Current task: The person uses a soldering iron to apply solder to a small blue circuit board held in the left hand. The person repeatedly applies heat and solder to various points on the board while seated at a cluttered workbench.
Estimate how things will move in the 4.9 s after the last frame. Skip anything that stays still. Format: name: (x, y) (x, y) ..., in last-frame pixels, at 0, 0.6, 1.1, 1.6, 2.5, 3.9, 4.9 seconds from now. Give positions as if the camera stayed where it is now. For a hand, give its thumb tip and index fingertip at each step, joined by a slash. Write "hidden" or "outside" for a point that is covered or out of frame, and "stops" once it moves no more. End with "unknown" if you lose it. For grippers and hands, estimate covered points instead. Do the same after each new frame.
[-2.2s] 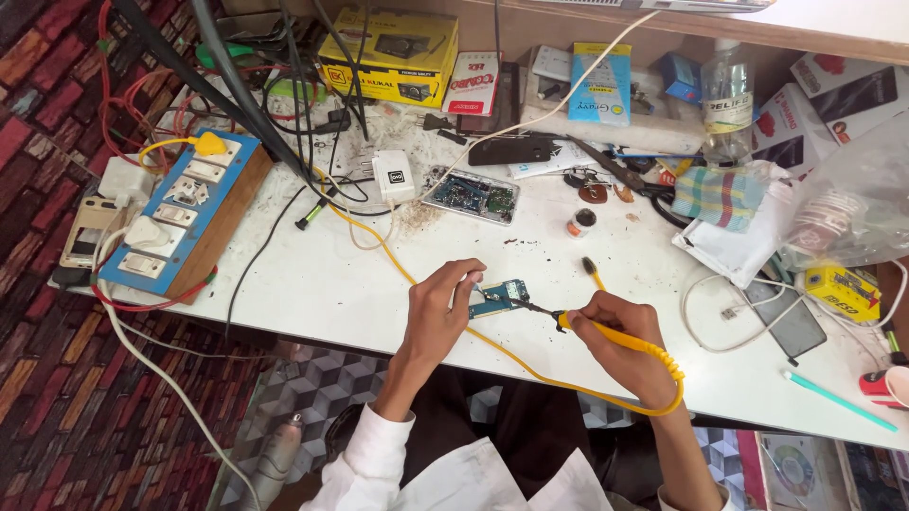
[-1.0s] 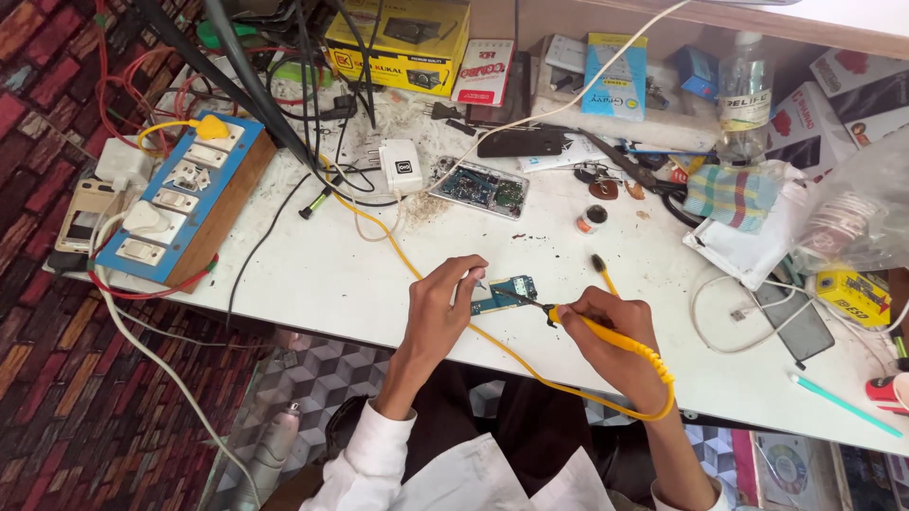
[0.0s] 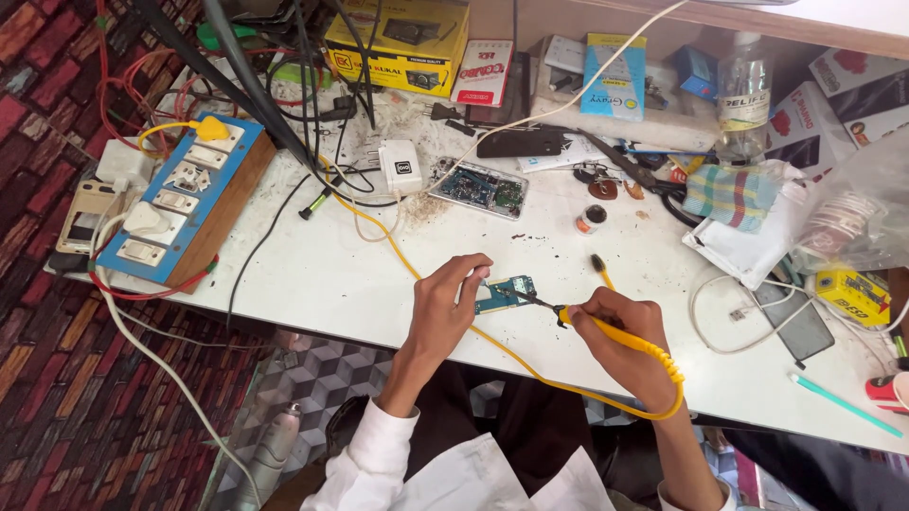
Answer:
right hand: (575, 313)/(583, 321) (582, 319)/(591, 329) (581, 317)/(590, 329) (575, 316)/(585, 329) (582, 313)/(590, 324) (576, 320)/(589, 334) (579, 320)/(592, 337)

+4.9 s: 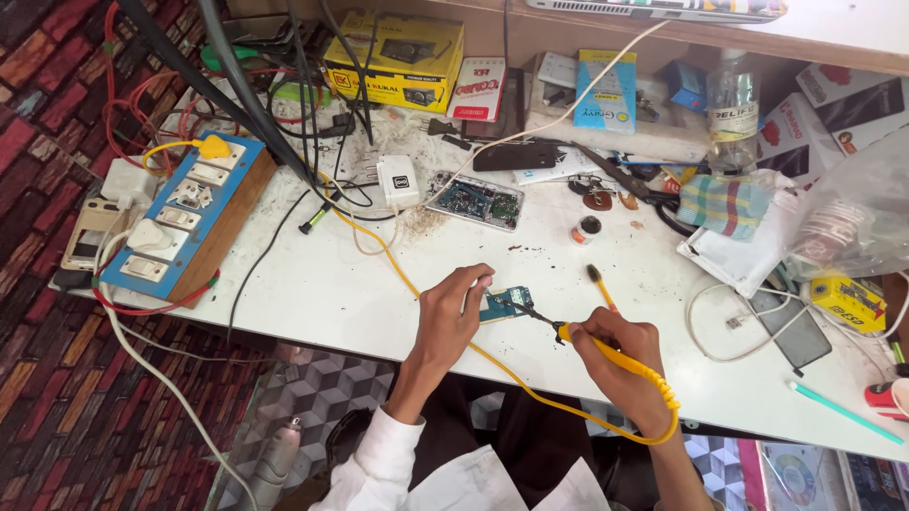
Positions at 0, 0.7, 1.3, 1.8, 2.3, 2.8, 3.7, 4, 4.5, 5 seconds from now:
yellow soldering iron: (579, 338) (585, 336) (573, 342) (568, 340) (564, 341) (574, 342) (577, 341) (574, 340) (568, 326) (567, 315)
left hand: (485, 282)/(489, 268) (485, 281)/(486, 269) (482, 276)/(484, 265) (482, 280)/(483, 268) (488, 277)/(489, 264) (482, 285)/(484, 272) (479, 285)/(480, 273) (484, 291)/(486, 280) (491, 298)/(494, 285) (495, 298)/(498, 285)
right hand: (573, 326)/(587, 343) (579, 324)/(595, 343) (568, 331)/(581, 348) (562, 330)/(574, 345) (558, 331)/(570, 346) (569, 331)/(582, 346) (573, 331)/(584, 346) (570, 331)/(581, 346) (558, 319)/(576, 332) (554, 315)/(574, 323)

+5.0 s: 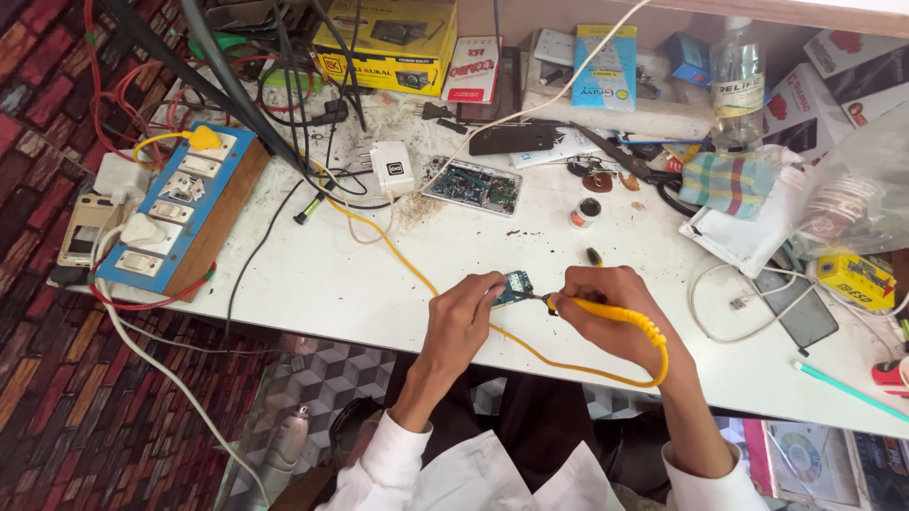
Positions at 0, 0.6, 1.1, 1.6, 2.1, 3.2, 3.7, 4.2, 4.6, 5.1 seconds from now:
yellow soldering iron: (571, 304) (576, 298) (596, 290) (585, 314) (568, 321) (597, 333) (591, 331) (606, 335) (619, 332) (630, 333)
small blue circuit board: (510, 288) (513, 288) (513, 290) (503, 299) (503, 299) (529, 287) (527, 286) (531, 289) stops
small blue screwdriver: hidden hidden hidden hidden hidden (490, 284) (497, 282) (513, 282) (534, 275) (506, 275)
left hand: (498, 287)/(501, 275) (497, 287)/(501, 271) (501, 284)/(504, 270) (461, 274)/(461, 261) (467, 275)/(468, 265) (494, 283)/(495, 272) (499, 282)/(499, 269) (518, 280)/(518, 269) (537, 276)/(539, 263) (491, 263)/(494, 251)
right hand: (558, 304)/(578, 312) (564, 295)/(580, 304) (585, 282)/(600, 292) (578, 306)/(589, 316) (562, 312)/(572, 324) (593, 322)/(600, 333) (585, 323)/(593, 334) (602, 326)/(610, 339) (615, 324)/(619, 334) (631, 324)/(632, 336)

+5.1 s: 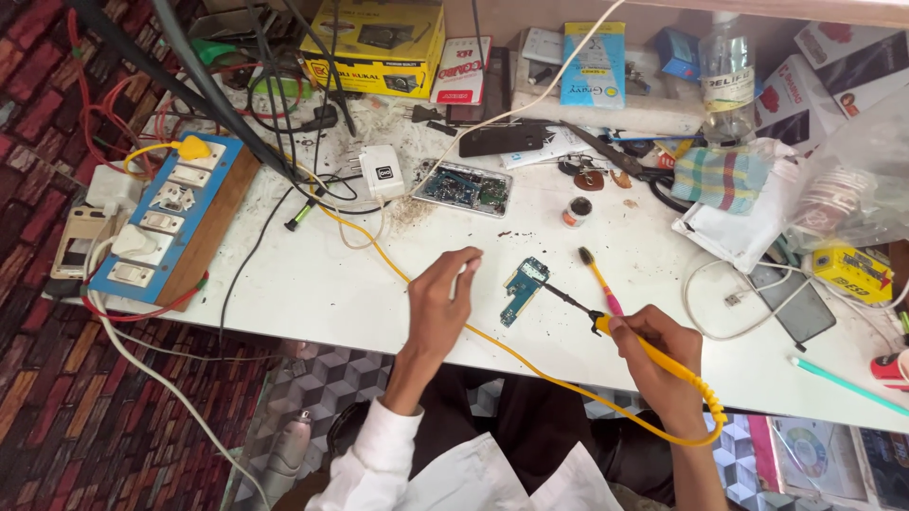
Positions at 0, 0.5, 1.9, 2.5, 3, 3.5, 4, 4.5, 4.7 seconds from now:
yellow soldering iron: (616, 332) (604, 344) (602, 345) (602, 347) (610, 345) (605, 343) (605, 340) (611, 340) (615, 339)
small blue screwdriver: (479, 274) (448, 277) (465, 268) stops
left hand: (476, 265)/(479, 253) (459, 293)/(458, 281) (466, 297)/(471, 279) (508, 323)/(500, 301) (498, 318)/(499, 300) (492, 310)/(497, 290) (503, 304)/(505, 287) (512, 292)/(518, 272) (507, 294)/(520, 270)
right hand: (617, 324)/(619, 335) (603, 334)/(603, 341) (601, 337)/(605, 347) (602, 337)/(603, 344) (610, 334)/(609, 342) (605, 333)/(606, 342) (604, 331)/(604, 338) (609, 329)/(610, 337) (615, 328)/(615, 339)

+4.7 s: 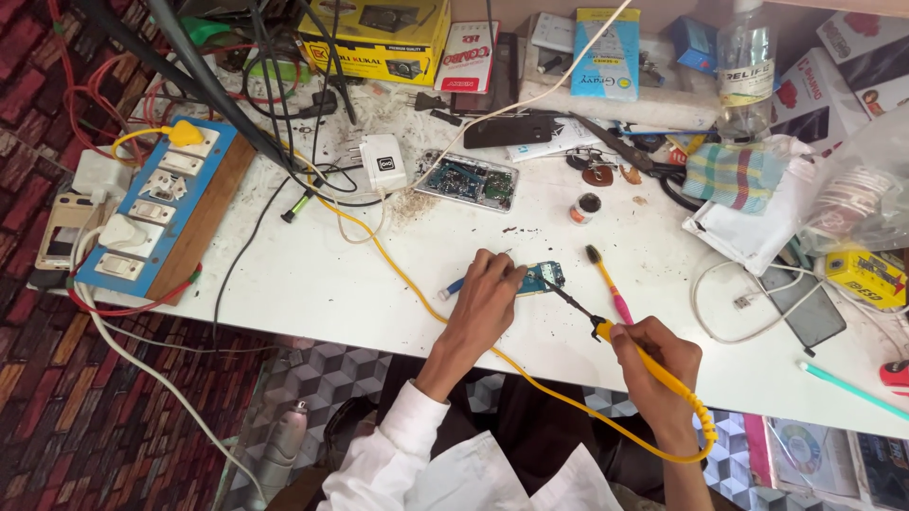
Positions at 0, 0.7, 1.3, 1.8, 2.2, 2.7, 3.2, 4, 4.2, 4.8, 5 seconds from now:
yellow soldering iron: (618, 341) (633, 347) (636, 349) (634, 352) (637, 353) (632, 353) (617, 357) stops
left hand: (507, 291)/(521, 267) (502, 294)/(527, 270) (500, 294)/(530, 274) (504, 282)/(536, 267) (506, 286)/(535, 283) (517, 284)/(522, 273) (510, 289)/(520, 277) (512, 291)/(516, 281) (512, 290)/(517, 280) (497, 286)/(511, 272) (498, 289)/(512, 274)
right hand: (618, 329)/(618, 340) (634, 336)/(633, 346) (638, 338)/(637, 347) (636, 341)/(635, 350) (639, 341)/(638, 352) (634, 341)/(634, 352) (616, 345)/(616, 356) stops

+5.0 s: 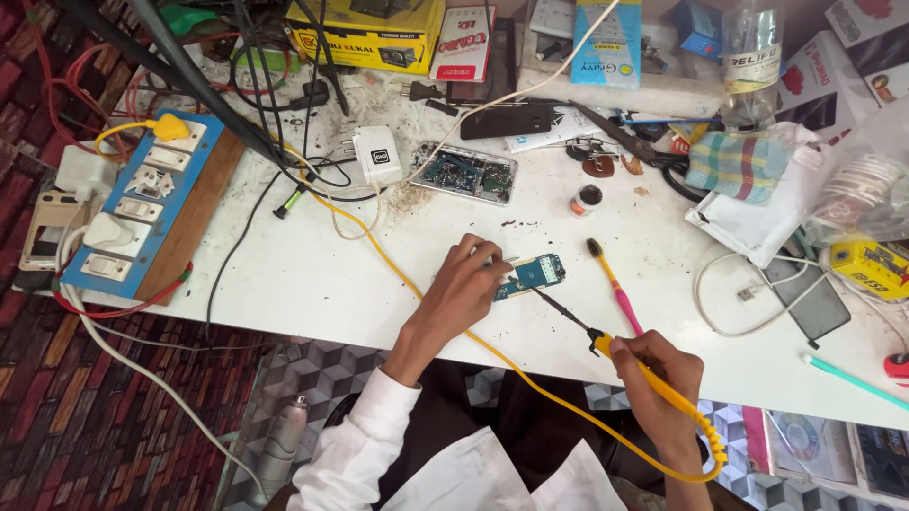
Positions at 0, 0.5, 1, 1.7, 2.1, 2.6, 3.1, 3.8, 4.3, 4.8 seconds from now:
yellow soldering iron: (616, 353) (621, 354) (635, 350) (627, 331) (624, 328) (619, 330) (617, 332) (612, 329) stops
small blue screwdriver: (444, 279) (444, 279) (444, 279) (479, 266) (480, 259) (485, 281) (483, 280) (484, 275) (490, 270) (489, 267)
left hand: (495, 285)/(510, 269) (503, 282)/(508, 277) (521, 273)/(522, 267) (477, 276)/(474, 259) (473, 268)/(479, 257) (499, 285)/(494, 273) (500, 284)/(494, 275) (507, 280)/(500, 269) (512, 272)/(507, 269) (510, 269)/(506, 264)
right hand: (616, 342)/(618, 353) (622, 342)/(622, 351) (636, 339)/(636, 347) (627, 319)/(627, 330) (623, 316)/(625, 328) (618, 319)/(621, 329) (615, 319)/(618, 328) (608, 319)/(619, 336) stops

